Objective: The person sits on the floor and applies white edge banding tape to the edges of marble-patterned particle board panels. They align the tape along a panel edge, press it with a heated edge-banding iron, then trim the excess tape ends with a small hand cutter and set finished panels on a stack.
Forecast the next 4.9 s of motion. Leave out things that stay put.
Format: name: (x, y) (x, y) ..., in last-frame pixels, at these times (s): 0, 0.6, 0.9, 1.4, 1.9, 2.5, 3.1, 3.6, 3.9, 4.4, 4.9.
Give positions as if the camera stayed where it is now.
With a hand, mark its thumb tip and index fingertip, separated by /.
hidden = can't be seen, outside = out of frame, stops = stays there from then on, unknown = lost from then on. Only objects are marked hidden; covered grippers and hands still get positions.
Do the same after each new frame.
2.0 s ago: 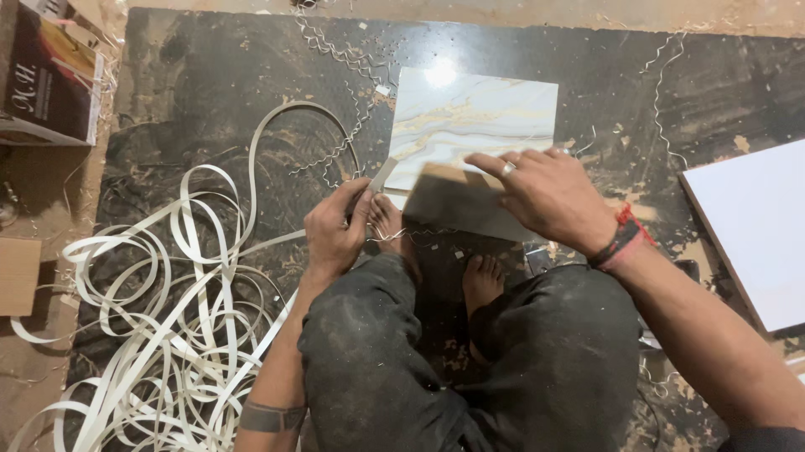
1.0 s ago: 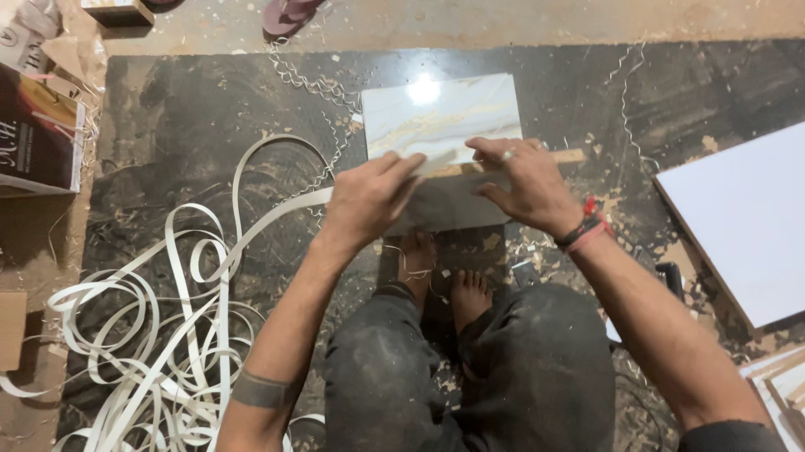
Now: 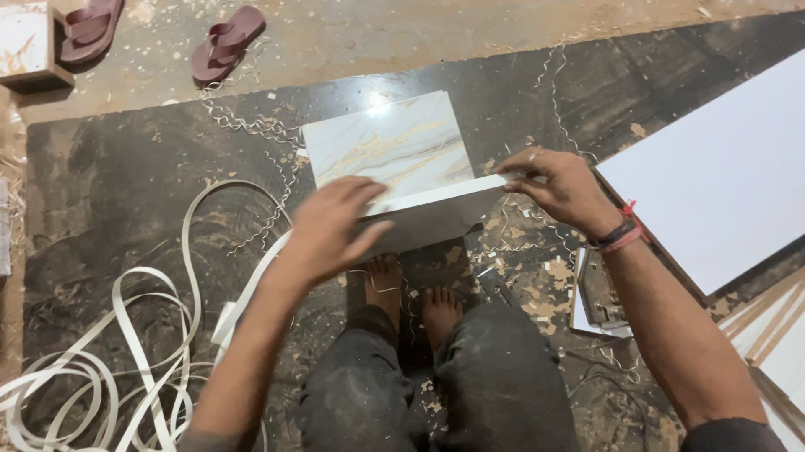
marble-patterned board panel: (428, 216) (437, 214) (450, 213) (424, 226) (375, 232) (389, 231) (410, 222) (377, 233) (374, 234) (400, 226) (379, 232)
long white edge banding tape: (119, 370) (270, 254) (197, 326) (146, 378) (123, 402) (103, 433) (117, 415) (91, 443) (88, 445) (110, 411) (96, 431)
metal iron with black handle: (601, 291) (601, 291) (612, 285) (590, 223) (518, 195) (390, 205) (524, 171) (387, 204) (367, 213) (517, 177) (392, 209)
left hand: (389, 224)/(383, 188) (447, 202)/(450, 195) (456, 203)/(455, 196) (462, 202)/(460, 194) (464, 193)/(460, 186) (355, 211)/(352, 203) (357, 210)/(350, 202) (348, 211)/(341, 203) (325, 220)/(319, 205) stops
right hand: (507, 187)/(502, 167) (642, 230)/(647, 243) (593, 247)/(605, 243) (618, 166)/(600, 159) (532, 118)/(546, 106) (402, 127)/(417, 108) (551, 91)/(568, 85) (408, 123)/(434, 115) (397, 127)/(417, 114) (548, 95)/(567, 89) (425, 127)/(450, 116)

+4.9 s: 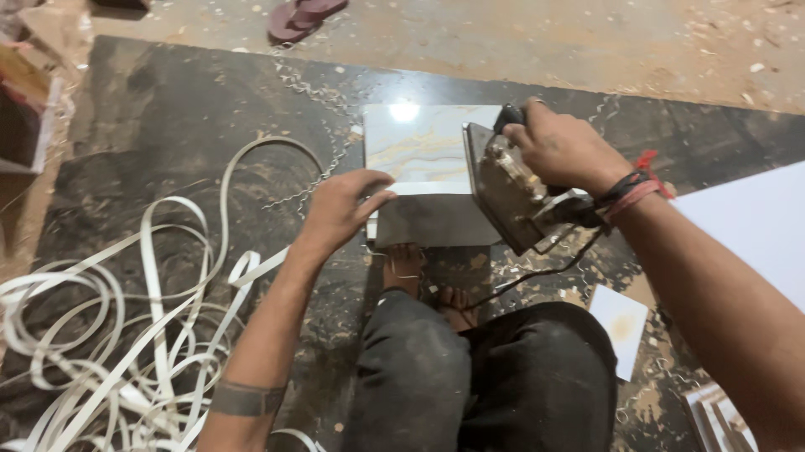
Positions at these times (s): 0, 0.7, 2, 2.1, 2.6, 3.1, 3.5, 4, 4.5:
marble-patterned board panel: (438, 216) (398, 221) (411, 220) (408, 222) (407, 222) (419, 224) (433, 220) (459, 215) (438, 221)
long white edge banding tape: (145, 333) (31, 407) (17, 441) (6, 447) (26, 447) (191, 287) stops
metal iron with black handle: (516, 182) (422, 177) (419, 177) (420, 177) (421, 182) (420, 185) (482, 188) (631, 236) (619, 324)
left hand: (394, 195)/(388, 179) (363, 173)/(366, 150) (391, 174)/(382, 175) (385, 171)/(378, 170) (346, 197)/(343, 196) (410, 199)/(406, 180) (407, 207)/(398, 185) (393, 214)/(389, 190) (345, 215)/(341, 205)
right hand: (512, 128)/(532, 125) (418, 119)/(441, 111) (421, 110)/(455, 106) (426, 114)/(460, 112) (424, 116)/(455, 111) (420, 119)/(452, 114) (487, 130)/(518, 126) (642, 189)/(644, 192) (624, 291)/(636, 293)

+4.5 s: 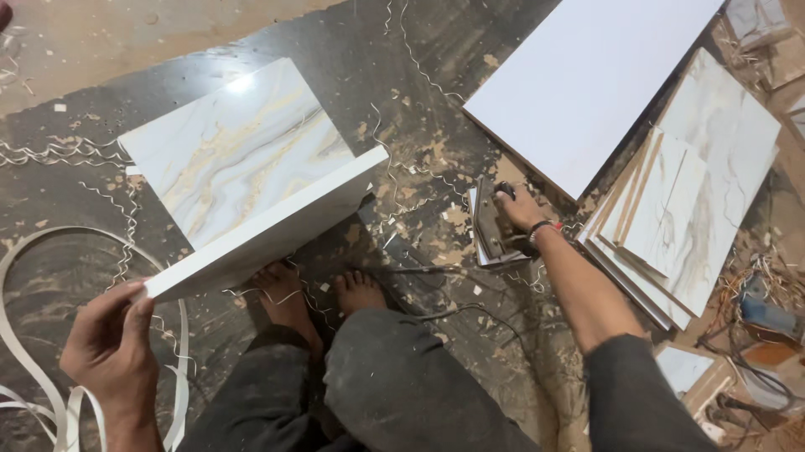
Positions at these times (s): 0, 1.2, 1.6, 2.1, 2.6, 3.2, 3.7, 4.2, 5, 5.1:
marble-patterned board panel: (270, 236) (315, 213) (296, 223) (296, 219) (285, 230) (307, 205) (283, 215) (281, 221) stops
flat dark slotted cutter blade: (413, 270) (413, 270) (413, 270) (413, 270) (413, 270) (413, 270) (402, 250) (420, 208) (406, 178) (406, 177)
left hand: (148, 301)/(133, 296) (213, 277)/(188, 256) (216, 274)/(206, 258) (98, 319)/(117, 265) (207, 275)/(196, 259) (267, 238)/(250, 195) (350, 184)/(363, 132) (360, 199)/(369, 140) (369, 200)/(377, 143) (369, 200)/(377, 143)
right hand: (492, 187)/(504, 180) (87, 316)/(76, 272) (339, 116)/(339, 126) (112, 393)/(34, 364) (342, 162)/(316, 110) (399, 124)/(386, 130) (390, 249)/(405, 230) (415, 181)/(415, 169) (409, 179)/(405, 164) (406, 174)/(403, 160)

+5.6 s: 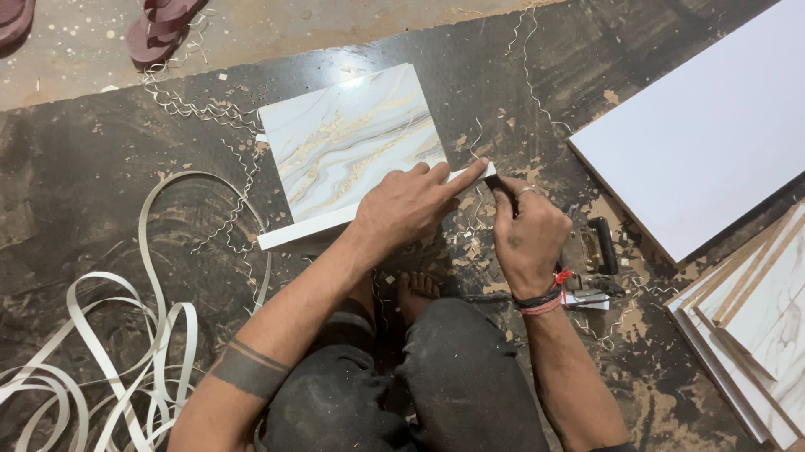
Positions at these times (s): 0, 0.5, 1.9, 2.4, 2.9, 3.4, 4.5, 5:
marble-patterned board panel: (375, 213) (374, 215) (375, 212) (374, 214) (375, 215) (372, 215) (356, 215) (394, 215)
flat dark slotted cutter blade: (501, 191) (500, 189) (500, 196) (499, 190) (495, 184) (505, 228) (424, 161) (395, 156)
left hand: (455, 206)/(482, 159) (446, 203)/(484, 160) (444, 199)/(483, 155) (437, 205)/(484, 156) (438, 205)/(485, 159) (457, 207)/(476, 155) (440, 166)/(460, 155) (369, 173)/(398, 158)
right hand: (500, 190)/(503, 181) (502, 189)/(505, 181) (499, 202)/(493, 194) (498, 197)/(493, 198) (495, 190)/(495, 197) (494, 186)/(483, 184) (463, 131)/(461, 99) (492, 185)/(477, 173)

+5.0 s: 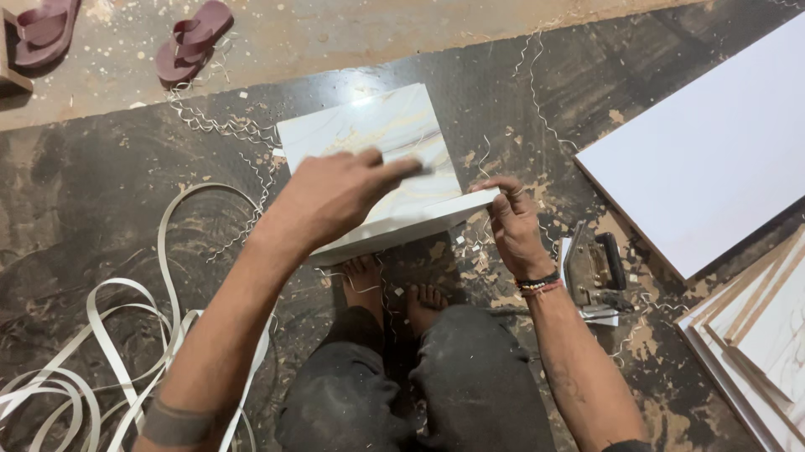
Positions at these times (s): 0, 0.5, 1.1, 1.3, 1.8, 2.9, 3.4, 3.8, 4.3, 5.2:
marble-patterned board panel: (405, 226) (406, 227) (415, 229) (414, 227) (403, 231) (388, 225) (394, 233) (384, 239) (384, 238) (370, 243)
flat dark slotted cutter blade: (409, 169) (407, 204) (432, 169) (435, 169) (482, 162) (486, 109) (493, 182) (471, 198) (455, 199) (390, 176)
left hand: (383, 185)/(411, 172) (400, 214)/(417, 203) (477, 195)/(472, 190) (481, 194)/(476, 188) (490, 171)/(480, 161) (328, 245)/(313, 218) (319, 261)/(303, 242) (319, 260)/(303, 240) (326, 257)/(309, 238) (337, 254)/(283, 213)
right hand: (500, 199)/(486, 187) (498, 204)/(486, 190) (492, 208)/(492, 186) (493, 204)/(496, 180) (490, 202)/(484, 185) (485, 110)/(474, 89) (494, 182)/(462, 193) (471, 193)/(449, 208) (457, 209)/(428, 211) (347, 202)/(334, 215)

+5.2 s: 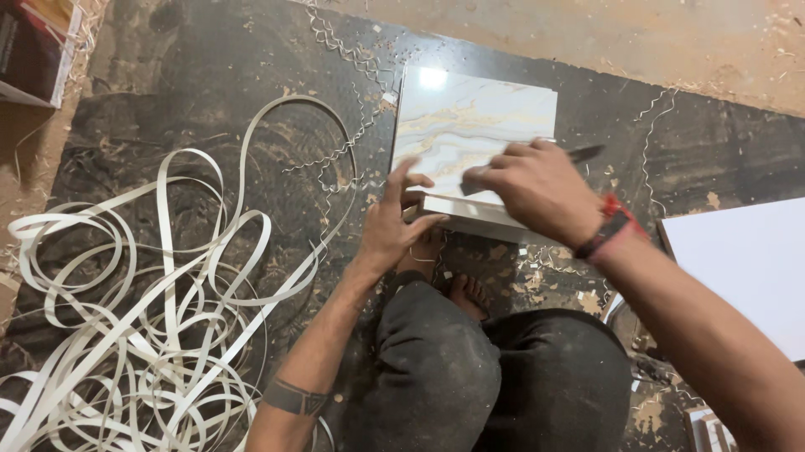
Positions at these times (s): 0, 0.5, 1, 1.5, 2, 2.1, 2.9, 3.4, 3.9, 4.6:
marble-patterned board panel: (484, 220) (515, 224) (491, 231) (535, 275) (481, 222) (493, 228) (566, 263) (506, 295) (694, 301) outside
flat dark slotted cutter blade: (541, 166) (530, 293) (540, 282) stops
left hand: (446, 217)/(414, 157) (430, 212)/(422, 189) (414, 226)/(413, 204) (428, 282)/(436, 275) (316, 339)/(326, 319) (331, 344)/(343, 325) (450, 319)/(455, 333) (378, 298)/(379, 299) (447, 221)/(436, 220) (461, 210)/(436, 217)
right hand: (487, 172)/(464, 179) (524, 294)/(525, 280) (547, 264)/(582, 242) (697, 323)/(654, 315) (657, 364)/(676, 364) (662, 365)/(678, 372) (650, 357)/(673, 331) (662, 365)/(636, 320) (688, 440)/(666, 393) outside

